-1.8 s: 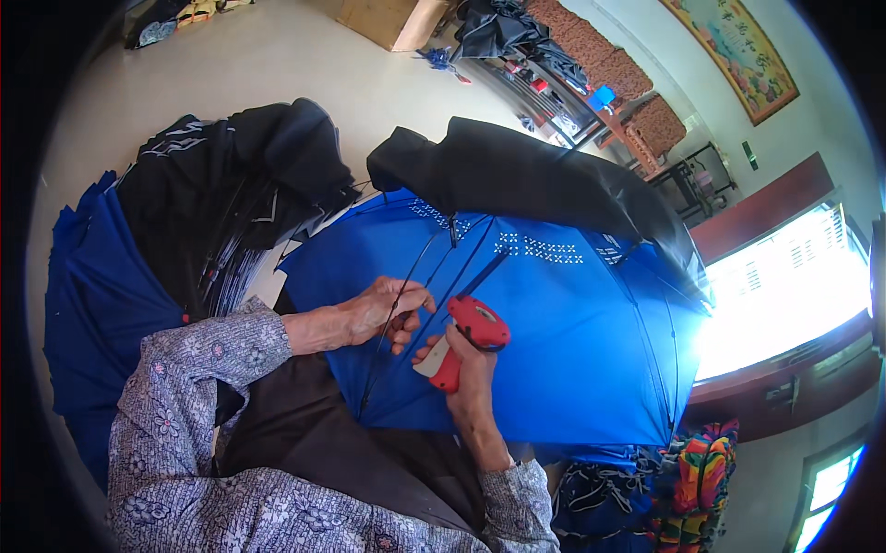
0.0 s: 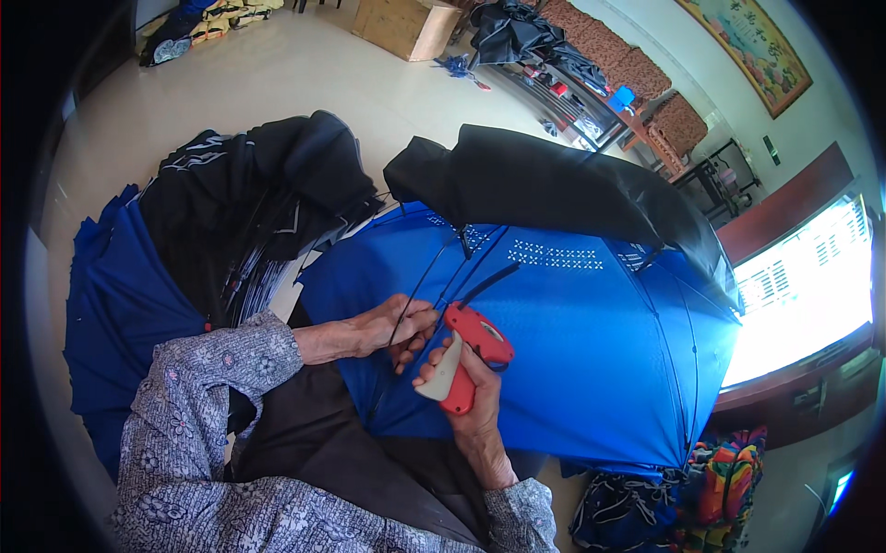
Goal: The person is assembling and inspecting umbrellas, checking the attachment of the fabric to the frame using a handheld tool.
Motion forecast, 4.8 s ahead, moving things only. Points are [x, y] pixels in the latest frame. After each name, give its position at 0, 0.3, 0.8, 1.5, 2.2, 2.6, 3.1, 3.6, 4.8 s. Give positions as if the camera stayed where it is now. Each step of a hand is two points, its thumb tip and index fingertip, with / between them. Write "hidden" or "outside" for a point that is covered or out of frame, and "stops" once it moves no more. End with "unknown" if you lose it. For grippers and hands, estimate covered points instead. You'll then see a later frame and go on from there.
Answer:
red tagging gun: [469, 346] [468, 345] [471, 342] [663, 407] [360, 344] [371, 386] [374, 340] [727, 434] [533, 303]
blue and black double-layer umbrella: [526, 290] [527, 288] [529, 286] [548, 293] [551, 321] [635, 283] [543, 306] [547, 269] [529, 276]
left hand: [439, 310]/[428, 334] [439, 309]/[429, 332] [435, 324]/[428, 334] [398, 245]/[403, 272] [426, 151]/[431, 124] [581, 375]/[623, 361] [360, 209]/[360, 231] [338, 185]/[343, 172] [488, 243]/[489, 248]
right hand: [469, 343]/[445, 340] [467, 344]/[444, 338] [466, 338]/[447, 336] [647, 421]/[628, 387] [348, 378]/[350, 359] [353, 347]/[346, 347] [346, 358]/[346, 354] [677, 422]/[674, 382] [516, 297]/[512, 296]

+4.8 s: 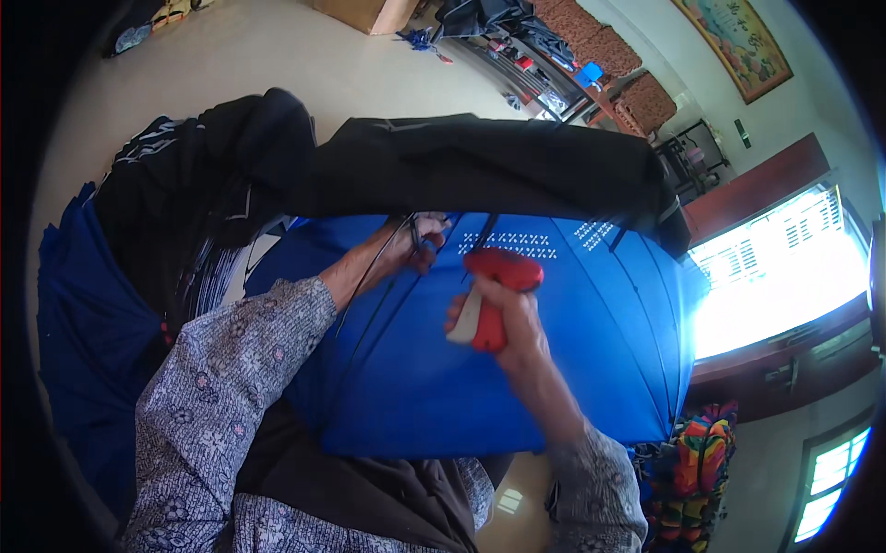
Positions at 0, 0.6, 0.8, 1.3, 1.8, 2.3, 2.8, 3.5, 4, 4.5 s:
red tagging gun: [496, 286] [480, 252] [480, 256] [478, 258] [475, 261] [479, 265] [482, 264] [476, 262] stops
blue and black double-layer umbrella: [491, 256] [511, 269] [514, 273] [514, 262] [513, 264] [507, 259] [517, 260] stops
left hand: [446, 222]/[447, 227] [445, 229]/[443, 235] [442, 227]/[439, 237] [437, 225]/[432, 244] [438, 228]/[437, 240] [438, 226]/[434, 252] [440, 225]/[437, 254] [439, 221]/[437, 254] [438, 230]/[438, 247] [432, 229]/[428, 248]
right hand: [477, 280]/[474, 278] [465, 238]/[466, 237] [466, 243]/[463, 243] [462, 245]/[462, 246] [456, 250]/[460, 249] [463, 254]/[462, 251] [464, 251]/[464, 251] [471, 249]/[461, 246] stops

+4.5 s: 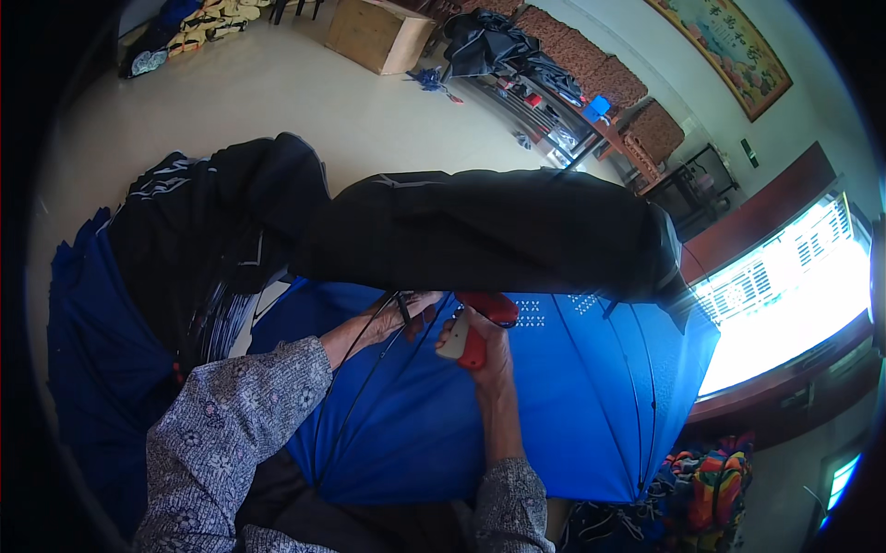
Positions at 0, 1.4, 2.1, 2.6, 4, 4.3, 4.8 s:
red tagging gun: [480, 318] [433, 394] [422, 394] [424, 391] hidden hidden hidden
blue and black double-layer umbrella: [523, 325] [479, 341] [488, 341] [484, 343] [535, 366] [549, 335] [634, 355]
left hand: [436, 291]/[434, 307] [386, 353]/[388, 377] [384, 356]/[376, 381] [382, 365]/[374, 387] [351, 336]/[333, 331] [499, 328]/[471, 312] [523, 292]/[483, 273]
right hand: [470, 308]/[461, 307] [411, 388]/[408, 382] [419, 392]/[396, 387] [413, 390]/[395, 387] [410, 339]/[424, 325] [440, 297]/[450, 290] [495, 295]/[497, 293]

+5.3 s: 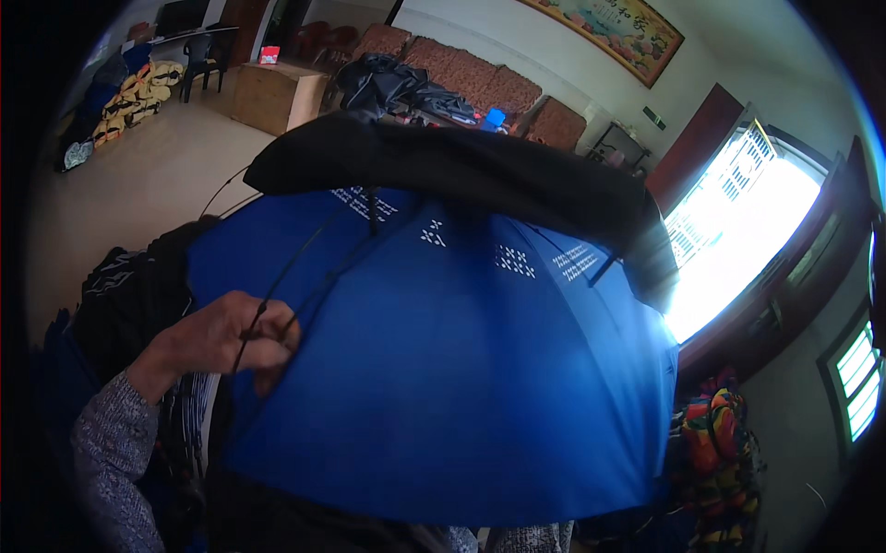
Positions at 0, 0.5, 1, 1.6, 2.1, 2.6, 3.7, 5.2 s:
red tagging gun: hidden [475, 392] [414, 398] [410, 460] [424, 443] [447, 438] [403, 333] [388, 380]
blue and black double-layer umbrella: [457, 304] [387, 254] [385, 294] [401, 322] [391, 325] [394, 346] [394, 373] [382, 338]
left hand: [283, 356]/[276, 355] [206, 295]/[210, 316] [188, 299]/[193, 313] [296, 187]/[300, 188] [344, 262]/[352, 278] [361, 301]/[363, 316] [357, 321]/[371, 327] [320, 344]/[344, 363]
right hand: [416, 325]/[417, 325] [463, 399]/[454, 397] [392, 426]/[400, 396] [384, 485]/[391, 464] [400, 465]/[407, 458] [436, 459]/[429, 439] [388, 318]/[384, 318] [376, 373]/[370, 371]

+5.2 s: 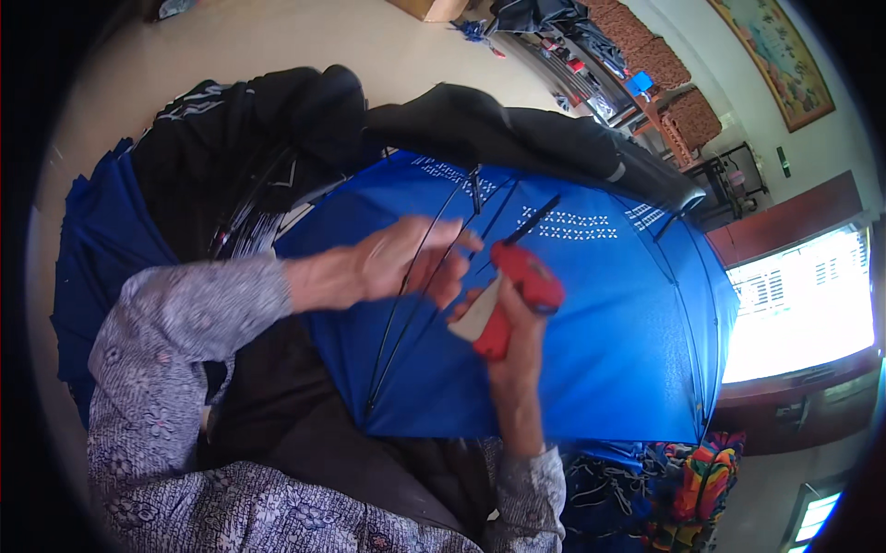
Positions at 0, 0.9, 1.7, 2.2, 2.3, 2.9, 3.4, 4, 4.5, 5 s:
red tagging gun: [515, 290] [479, 322] [476, 331] [469, 321] [467, 322] [469, 313] [481, 364] [478, 278] [491, 241] [513, 282]
blue and black double-layer umbrella: [533, 242] [522, 250] [519, 249] [535, 260] [534, 263] [550, 270] [647, 204] [637, 132] [602, 50] outside
left hand: [460, 221]/[473, 252] [440, 271]/[434, 301] [440, 273]/[423, 307] [432, 282]/[412, 308] [431, 282]/[410, 309] [434, 304]/[407, 311] [609, 97]/[581, 121] unknown
right hand: [509, 277]/[495, 273] [460, 316]/[456, 311] [452, 327]/[452, 321] [472, 323]/[446, 316] [469, 322]/[444, 315] [445, 315]/[441, 307] [445, 394]/[448, 363] [462, 291]/[476, 285] [468, 244]/[472, 238] [477, 290]/[484, 274]

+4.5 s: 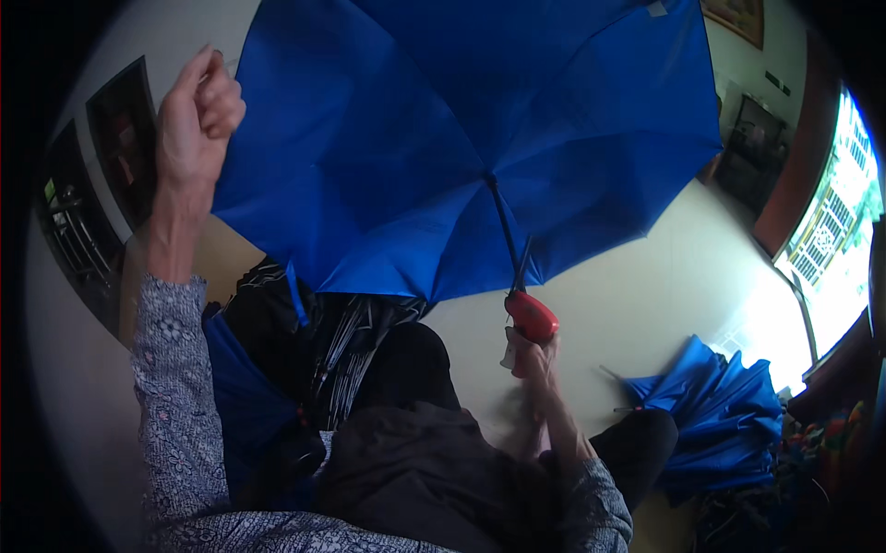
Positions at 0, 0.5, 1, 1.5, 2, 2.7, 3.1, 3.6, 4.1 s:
red tagging gun: [529, 324] [523, 346] [524, 358] [624, 413] [628, 398] [596, 380] [569, 385] [655, 382] [670, 495]
blue and black double-layer umbrella: [485, 152] [457, 99] [435, 43] [546, 183] [547, 326] [415, 254] [219, 303] [224, 371] hidden
left hand: [214, 50]/[224, 74] [438, 143]/[440, 164] [409, 23]/[447, 35] [580, 244]/[579, 258] [546, 453]/[549, 461] [373, 266]/[380, 277] [258, 355]/[266, 364] [281, 406]/[288, 423] [542, 369]/[536, 374]
right hand: [508, 333]/[514, 327] [492, 360]/[502, 348] [489, 385]/[491, 349] [584, 435]/[589, 385] [612, 432]/[596, 392] [583, 397]/[577, 381] [553, 401]/[555, 387] [655, 382]/[641, 365] [669, 485]/[666, 484]

